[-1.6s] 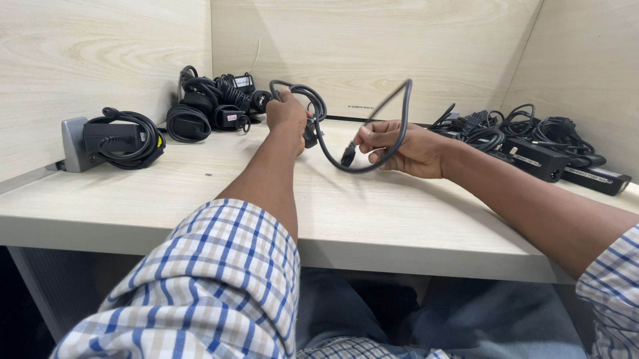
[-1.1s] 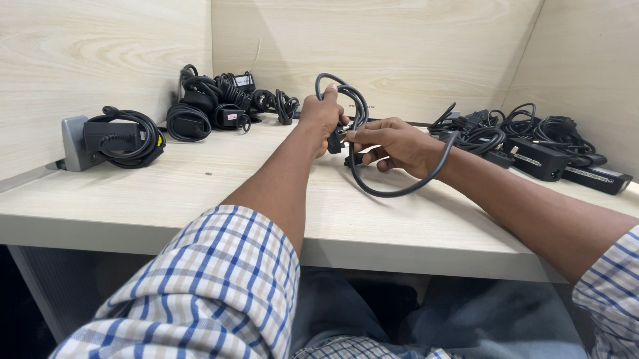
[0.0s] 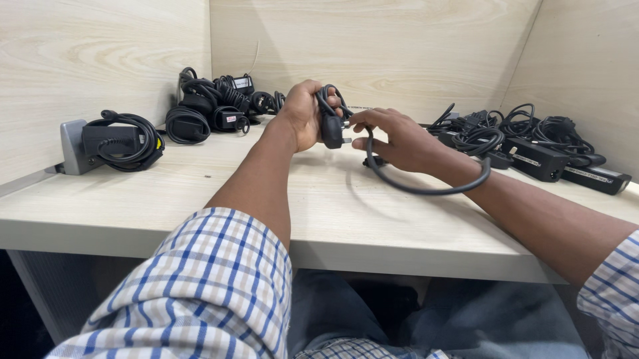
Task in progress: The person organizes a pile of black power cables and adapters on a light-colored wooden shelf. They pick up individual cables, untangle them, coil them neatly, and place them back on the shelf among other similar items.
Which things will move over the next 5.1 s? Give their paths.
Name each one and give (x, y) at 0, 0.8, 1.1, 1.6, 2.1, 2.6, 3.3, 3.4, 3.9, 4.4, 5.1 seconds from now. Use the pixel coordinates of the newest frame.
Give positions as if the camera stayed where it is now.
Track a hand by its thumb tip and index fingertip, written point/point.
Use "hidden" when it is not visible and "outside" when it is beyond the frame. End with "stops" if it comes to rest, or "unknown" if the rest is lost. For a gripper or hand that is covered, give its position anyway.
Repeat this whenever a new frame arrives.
black power cable with three-pin plug: (339, 122) (340, 134) (341, 135) (347, 127) (350, 132) (359, 134) (336, 131) (338, 131) (364, 137) (357, 136) (331, 122)
left hand: (318, 82)/(330, 90) (338, 76)/(348, 108) (335, 81)/(352, 112) (337, 83)/(355, 98) (354, 95)/(363, 114) (366, 99)/(369, 136) (346, 93)/(351, 124) (343, 92)/(353, 124) (369, 103)/(375, 128) (360, 103)/(363, 124) (322, 86)/(328, 110)
right hand: (350, 146)/(349, 124) (355, 153)/(355, 145) (360, 138)/(361, 134) (365, 127)/(360, 128) (370, 117)/(365, 121) (370, 105)/(379, 133) (370, 156)/(397, 162) (372, 157)/(392, 161) (383, 112)/(370, 129) (366, 121)/(358, 124) (420, 159)/(406, 154)

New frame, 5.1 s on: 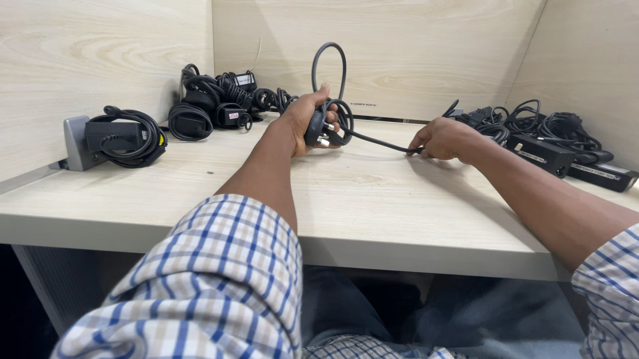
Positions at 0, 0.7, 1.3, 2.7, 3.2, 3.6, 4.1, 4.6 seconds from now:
black power cable with three-pin plug: (334, 120) (350, 130) (338, 121) (336, 107) (330, 108) (349, 112) (358, 113) (362, 128)
left hand: (326, 83)/(331, 108) (352, 94)/(354, 119) (330, 77)/(339, 106) (318, 67)/(331, 92) (316, 70)/(328, 94) (336, 77)/(351, 98) (349, 77)/(364, 98) (378, 93)/(383, 113)
right hand: (423, 157)/(409, 152) (360, 143)/(368, 153) (420, 156)/(414, 157) (401, 137)/(405, 148) (423, 149)/(417, 152) (375, 127)/(370, 120) (381, 117)/(369, 122) (387, 120)/(377, 122)

